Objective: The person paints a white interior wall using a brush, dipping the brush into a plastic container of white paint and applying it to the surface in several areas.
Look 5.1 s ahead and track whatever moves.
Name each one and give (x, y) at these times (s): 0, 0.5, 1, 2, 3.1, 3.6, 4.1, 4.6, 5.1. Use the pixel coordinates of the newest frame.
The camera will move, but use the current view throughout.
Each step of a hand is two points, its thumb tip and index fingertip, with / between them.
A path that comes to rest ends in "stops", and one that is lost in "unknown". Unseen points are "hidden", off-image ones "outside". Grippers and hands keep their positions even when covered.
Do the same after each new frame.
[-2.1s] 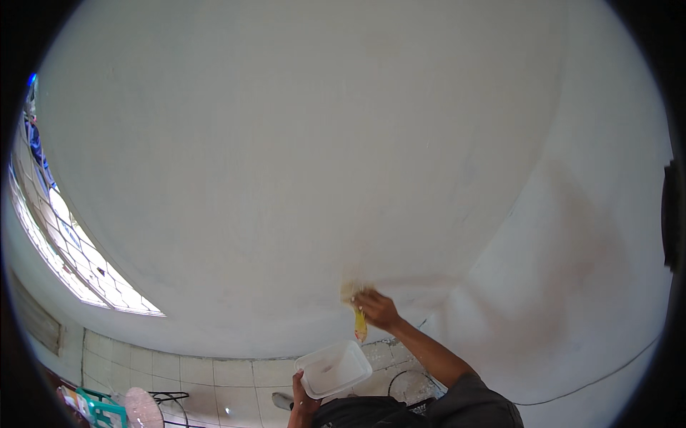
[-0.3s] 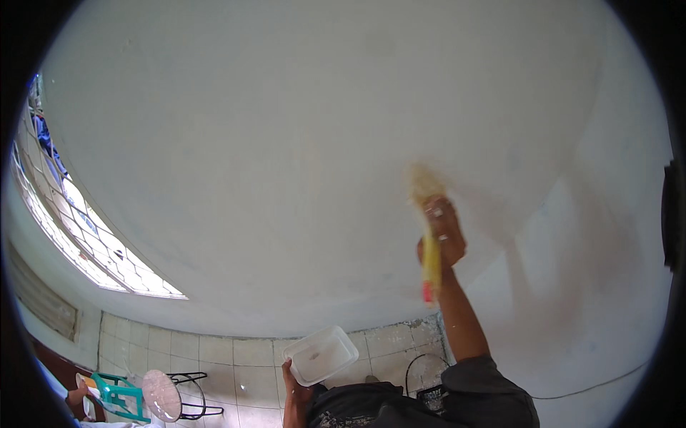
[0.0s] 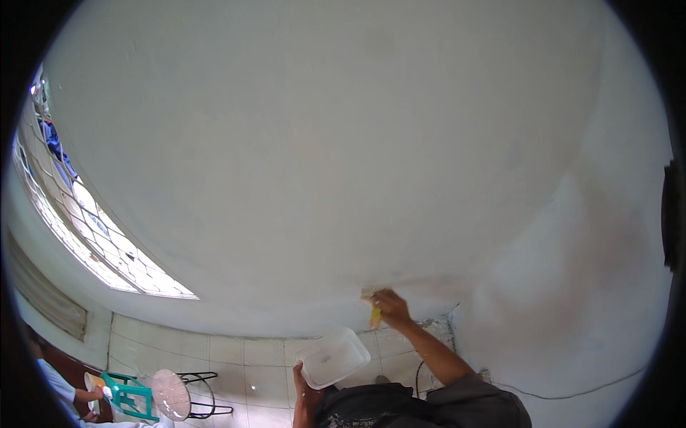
yellow-handled paint brush: (374, 304) (366, 295) (368, 263) (432, 253) (377, 351) (396, 346) (419, 327) (464, 207) outside
white plastic paint container: (333, 358) (332, 359) (332, 357) (333, 358) (367, 337) (379, 342) (373, 341) (376, 339) (359, 333)
left hand: (299, 363)/(316, 355) (300, 364)/(317, 356) (297, 362)/(315, 352) (299, 363)/(317, 355) (336, 336)/(354, 330) (350, 336)/(366, 333) (344, 335)/(361, 330) (344, 334)/(361, 328) (327, 333)/(343, 324)
right hand: (377, 302)/(374, 293) (370, 298)/(365, 290) (367, 268)/(367, 260) (423, 257)/(423, 244) (381, 358)/(373, 344) (398, 350)/(393, 338) (422, 329)/(417, 320) (461, 217)/(461, 215) outside

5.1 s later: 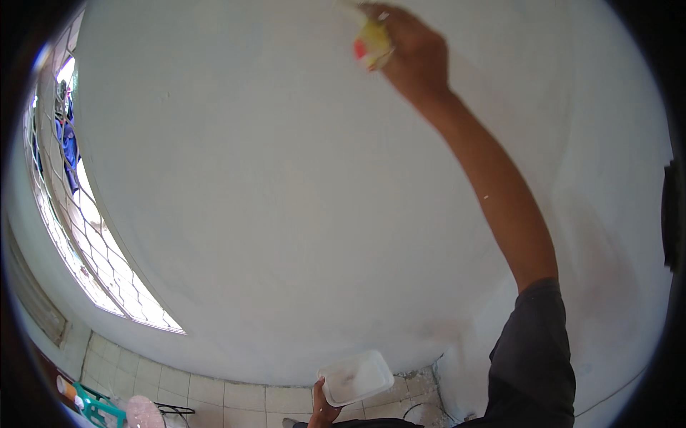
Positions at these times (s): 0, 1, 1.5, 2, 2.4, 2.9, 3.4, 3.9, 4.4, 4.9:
yellow-handled paint brush: (370, 32) (391, 40) (344, 222) (408, 176) (542, 16) (388, 76) (282, 283) (348, 75) (476, 26) (384, 338)
white plastic paint container: (355, 379) (357, 383) (360, 384) (360, 388) (370, 389) (363, 387) (361, 384) (351, 389) (358, 394) (352, 396)
left hand: (323, 379)/(339, 371) (327, 386)/(341, 378) (330, 388)/(344, 379) (327, 383)/(348, 379) (334, 386)/(354, 383) (330, 385)/(347, 380) (324, 383)/(345, 378) (319, 388)/(334, 381) (323, 393)/(338, 387) (320, 396)/(337, 389)
right hand: (380, 46)/(367, 27) (395, 53)/(400, 46) (377, 195)/(362, 184) (431, 168)/(421, 158) (524, 26)/(529, 28) (402, 87)/(400, 77) (302, 251)/(289, 247) (369, 91)/(362, 83) (444, 51)/(450, 48) (381, 345)/(384, 336)

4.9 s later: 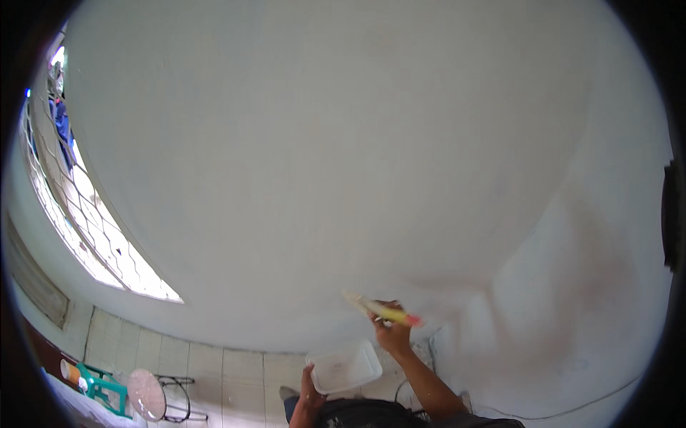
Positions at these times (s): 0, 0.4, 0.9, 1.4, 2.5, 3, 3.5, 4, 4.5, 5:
yellow-handled paint brush: (377, 308) (404, 341) (386, 363) (390, 369) (390, 376) (388, 386) (418, 353) (467, 268) (448, 238) (540, 152)
white plastic paint container: (343, 367) (352, 365) (370, 360) (373, 363) (378, 363) (377, 362) (373, 360) (371, 357) (365, 355) (374, 365)
left hand: (311, 365)/(328, 359) (319, 360)/(335, 353) (339, 353)/(355, 350) (342, 354)/(359, 352) (348, 370)/(363, 360) (346, 368)/(360, 358) (347, 355)/(362, 350) (341, 356)/(354, 348) (334, 355)/(348, 347) (346, 364)/(358, 357)
right hand: (374, 315)/(377, 306) (405, 343)/(404, 336) (389, 368)/(384, 356) (391, 377)/(388, 362) (392, 384)/(389, 374) (391, 389)/(387, 377) (424, 352)/(417, 347) (471, 274)/(476, 258) (450, 234)/(446, 227) (530, 163)/(531, 149)

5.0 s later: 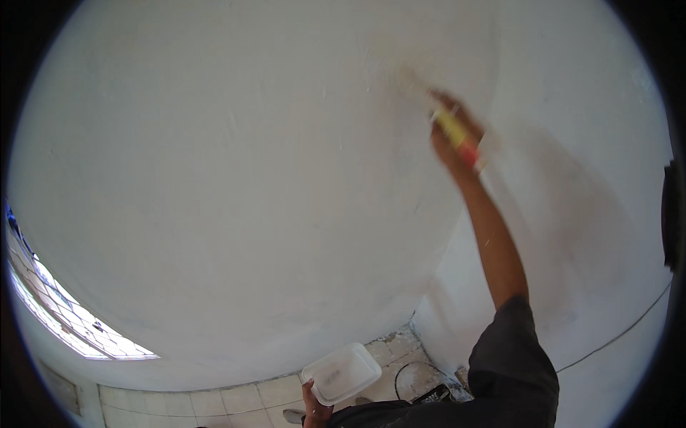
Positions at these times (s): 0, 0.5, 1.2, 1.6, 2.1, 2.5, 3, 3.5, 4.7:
yellow-handled paint brush: (441, 112) (467, 120) (478, 46) (345, 239) (335, 275) (456, 99) (416, 189) (377, 309) (369, 379)
right hand: (432, 128)/(428, 112) (461, 127)/(458, 110) (457, 59)/(459, 42) (346, 237)/(341, 218) (340, 265)/(331, 256) (439, 113)/(442, 96) (404, 198)/(405, 185) (380, 309)/(373, 299) (368, 386)/(361, 374)

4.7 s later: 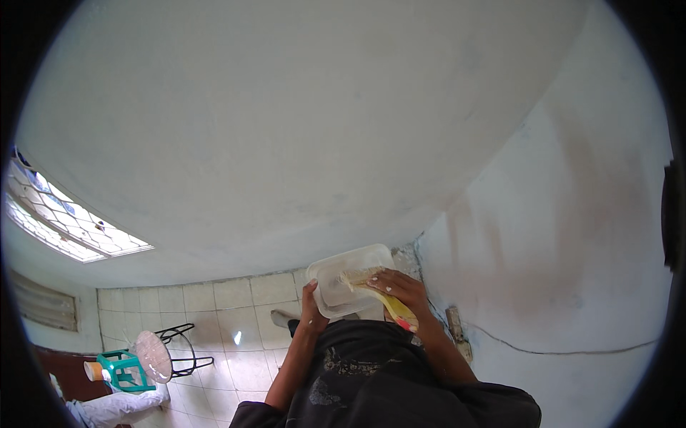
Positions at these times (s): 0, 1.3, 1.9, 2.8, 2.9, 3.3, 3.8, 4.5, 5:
yellow-handled paint brush: (378, 294) outside (408, 1) hidden (481, 42) hidden (491, 100) (522, 83) (489, 83)
white plastic paint container: (349, 280) (333, 273) (330, 269) (335, 271) (336, 269) (341, 278) (347, 278) (347, 284) (352, 285)
left hand: (313, 280)/(334, 270) (295, 274)/(315, 263) (300, 279)/(313, 265) (298, 276)/(319, 265) (299, 277)/(320, 266) (305, 278)/(328, 269) (308, 275)/(332, 268) (314, 284)/(335, 278) (315, 288)/(338, 280)
right hand: (375, 302)/(371, 285) outside (415, 4)/outside outside (482, 32)/(483, 17) unknown

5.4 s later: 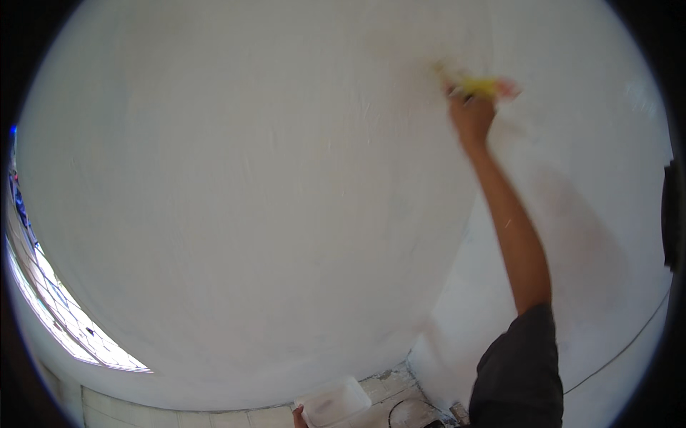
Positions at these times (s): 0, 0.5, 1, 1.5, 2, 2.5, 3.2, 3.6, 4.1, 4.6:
yellow-handled paint brush: (467, 83) (348, 383) (341, 394) (336, 399) (338, 402) (339, 403) (338, 403) (357, 384) (359, 358) (418, 62)
white plastic paint container: (333, 404) (324, 401) (326, 394) (330, 394) (331, 394) (329, 395) (330, 394) (327, 395) (323, 398) (306, 389)
left hand: (305, 406)/(320, 399) (288, 400)/(307, 390) (292, 396)/(311, 388) (295, 395)/(316, 389) (294, 394)/(315, 388) (294, 395)/(314, 388) (295, 396)/(318, 390) (294, 396)/(311, 390) (290, 395)/(307, 386) (271, 394)/(289, 386)
right hand: (445, 97)/(454, 93) (348, 385)/(337, 372) (344, 397)/(336, 387) (337, 402)/(329, 389) (340, 401)/(331, 391) (339, 405)/(331, 392) (339, 405)/(330, 393) (351, 393)/(350, 384) (362, 358)/(357, 350) (394, 67)/(401, 54)

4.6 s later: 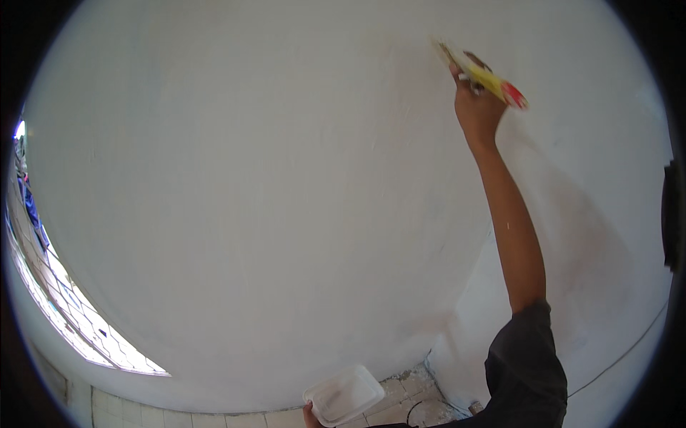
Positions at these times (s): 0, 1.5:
yellow-handled paint brush: (476, 73) (462, 74)
right hand: (453, 76)/(460, 64) (451, 90)/(459, 83)

